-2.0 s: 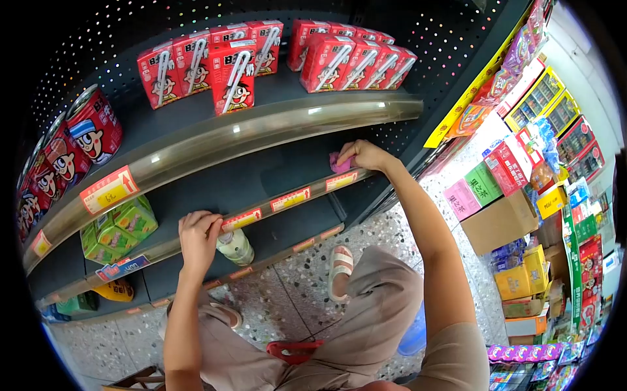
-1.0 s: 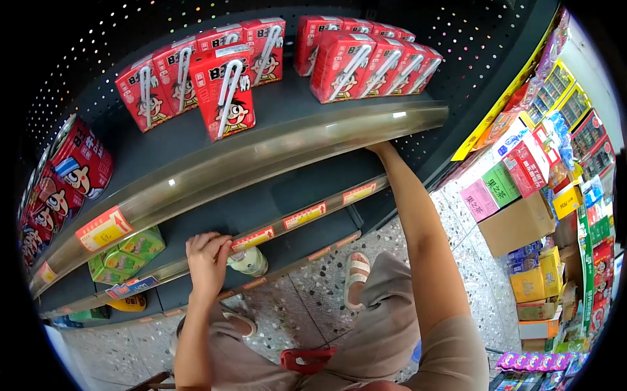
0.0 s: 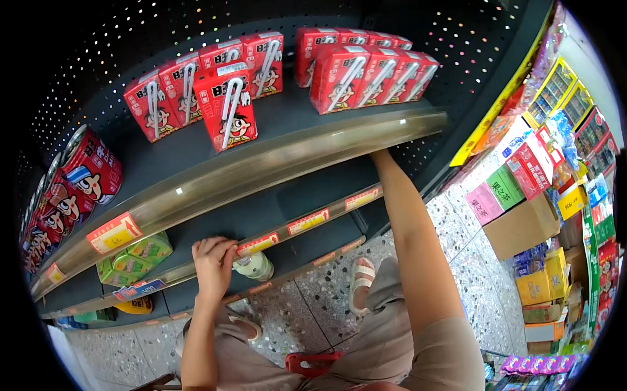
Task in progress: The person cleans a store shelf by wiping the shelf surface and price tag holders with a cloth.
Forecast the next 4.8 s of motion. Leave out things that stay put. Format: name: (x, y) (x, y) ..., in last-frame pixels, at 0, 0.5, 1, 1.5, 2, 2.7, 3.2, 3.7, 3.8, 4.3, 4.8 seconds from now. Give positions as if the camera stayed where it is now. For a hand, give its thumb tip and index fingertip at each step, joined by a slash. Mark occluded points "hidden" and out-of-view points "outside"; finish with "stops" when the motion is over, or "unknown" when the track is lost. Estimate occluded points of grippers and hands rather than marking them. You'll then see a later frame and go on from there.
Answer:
pink cleaning cloth: hidden (391, 173) (400, 223) (398, 224) (395, 223) (392, 222) (392, 222) (388, 223) (385, 223) (364, 221) (301, 195)
left hand: (234, 248)/(233, 244) (240, 261)/(236, 243) (223, 254)/(252, 247) (223, 253)/(252, 246) unknown
right hand: (361, 131)/(352, 125) (393, 181)/(389, 162) (413, 220)/(412, 202) (413, 219)/(412, 202) (410, 218)/(407, 202) (405, 219)/(401, 202) (405, 218)/(402, 202) (402, 219)/(398, 203) (400, 217)/(396, 202) (364, 215)/(361, 197) (308, 196)/(295, 190)

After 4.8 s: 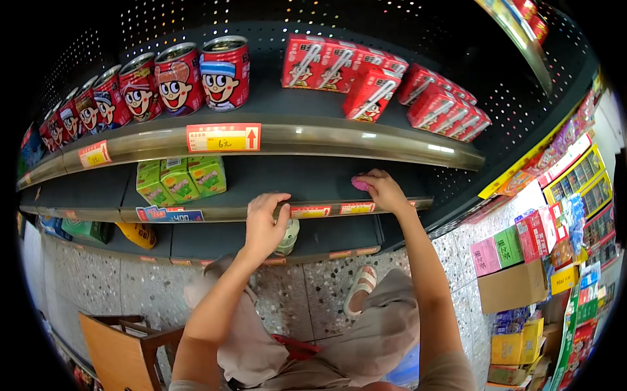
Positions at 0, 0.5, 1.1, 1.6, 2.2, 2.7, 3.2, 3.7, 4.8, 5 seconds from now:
pink cleaning cloth: (361, 184) (360, 177) (359, 167) (359, 176) (357, 184) (355, 171) (354, 167) (352, 180) (348, 169) (348, 166)
left hand: (285, 206)/(286, 197) (282, 211)/(282, 199) (288, 214)/(289, 201) stops
right hand: (366, 187)/(357, 178) (364, 181)/(356, 172) (361, 168)/(358, 159) (362, 181)/(353, 173) (363, 189)/(354, 179) (358, 172)/(354, 162) (356, 168)/(350, 158) (354, 185)/(346, 175) (351, 167)/(349, 157) (348, 162)/(346, 149)

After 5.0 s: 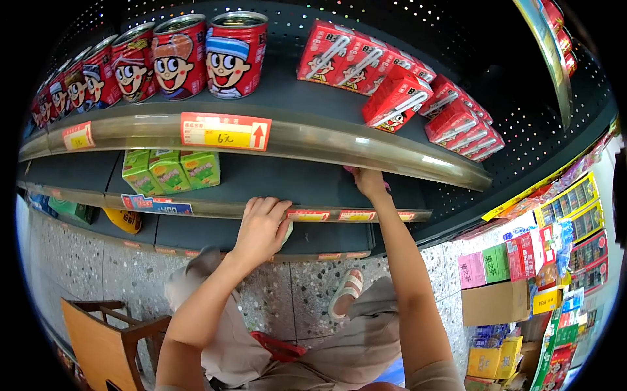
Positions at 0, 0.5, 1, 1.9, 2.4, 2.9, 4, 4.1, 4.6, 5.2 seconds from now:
pink cleaning cloth: (351, 170) (348, 172) (347, 188) (344, 171) (344, 166) (343, 178) (342, 174) (343, 171) (342, 166) (342, 184)
right hand: (352, 165)/(351, 152) (353, 177)/(345, 166) (353, 193)/(343, 183) (349, 172)/(342, 162) (348, 168)/(342, 159) (348, 181)/(338, 173) (348, 177)/(341, 167) (348, 173)/(343, 161) (344, 167)/(340, 157) (347, 188)/(337, 180)

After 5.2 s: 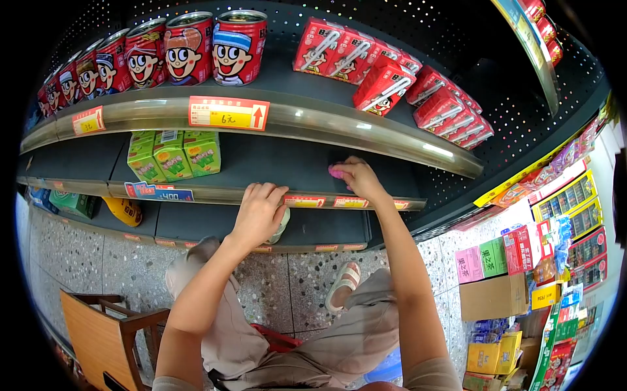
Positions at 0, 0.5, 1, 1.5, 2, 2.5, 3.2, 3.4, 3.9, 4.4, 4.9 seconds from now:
pink cleaning cloth: (337, 172) (340, 175) (340, 230) (330, 228) (327, 232) (323, 231) (353, 245) (339, 245) (325, 245) (336, 245) (383, 167)
left hand: (282, 207)/(286, 190) (282, 207)/(286, 189) (324, 229)/(325, 217) (314, 206)/(319, 205) (320, 210)/(326, 209) (316, 210)/(319, 212) (319, 219)/(316, 208) (330, 227)/(330, 226) (326, 229)/(329, 234) (326, 224)/(329, 219) (300, 203)/(303, 203)
right hand: (342, 176)/(332, 168) (347, 178)/(338, 170) (353, 217)/(343, 202) (353, 212)/(340, 209) (348, 222)/(346, 219) (348, 227)/(344, 231) (361, 229)/(353, 228) (348, 232)/(340, 225) (349, 228)/(358, 215) (341, 233)/(338, 218) (377, 172)/(375, 162)

